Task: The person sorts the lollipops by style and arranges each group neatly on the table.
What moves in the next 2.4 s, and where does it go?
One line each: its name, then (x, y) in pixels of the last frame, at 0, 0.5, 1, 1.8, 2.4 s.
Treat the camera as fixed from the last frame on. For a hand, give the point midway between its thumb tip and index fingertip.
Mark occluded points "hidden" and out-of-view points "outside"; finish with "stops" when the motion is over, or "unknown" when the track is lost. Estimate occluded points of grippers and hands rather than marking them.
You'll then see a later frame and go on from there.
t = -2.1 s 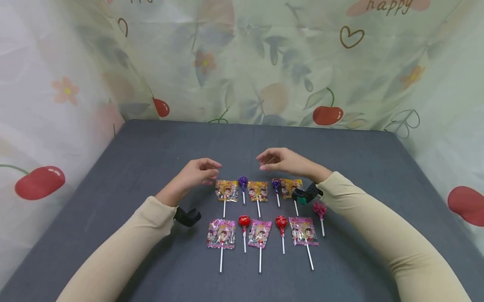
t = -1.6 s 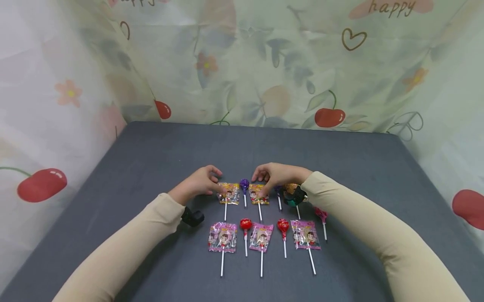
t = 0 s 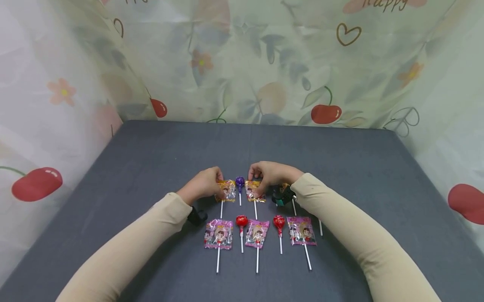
flat lollipop in orange wrapper: (225, 192) (220, 181) (215, 156) (226, 160) (226, 161)
left hand: (225, 188) (222, 176) (216, 152) (223, 156) (222, 158)

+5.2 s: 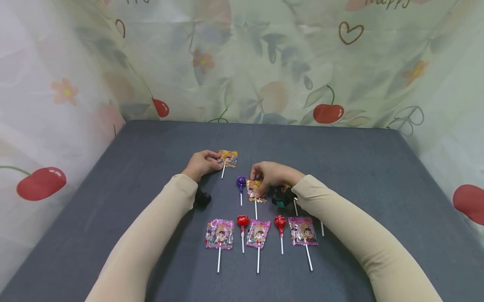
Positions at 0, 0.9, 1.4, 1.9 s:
flat lollipop in orange wrapper: (256, 192) (257, 180) (249, 155) (250, 151)
right hand: (253, 186) (253, 174) (246, 150) (249, 145)

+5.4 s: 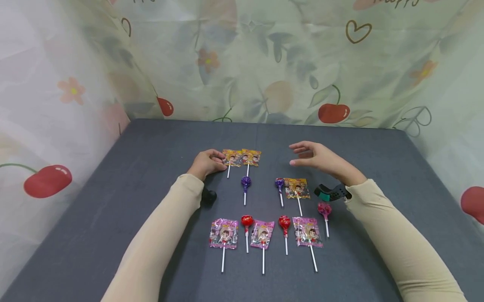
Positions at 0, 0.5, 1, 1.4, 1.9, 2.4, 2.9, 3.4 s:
flat lollipop in orange wrapper: (297, 190) (297, 190) (296, 189) (297, 190) (299, 191) (298, 180) (293, 149) (273, 136)
right hand: (288, 155) (291, 182) (291, 186) (292, 188) (294, 187) (293, 174) (292, 143) (276, 131)

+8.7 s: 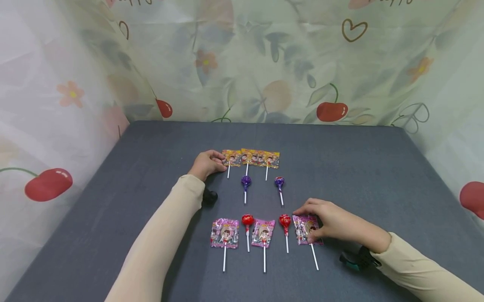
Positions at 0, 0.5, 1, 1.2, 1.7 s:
flat lollipop in pink wrapper: (308, 232) (310, 228) (309, 220) (310, 205) (303, 143)
right hand: (297, 225) (298, 220) (299, 212) (301, 196) (300, 135)

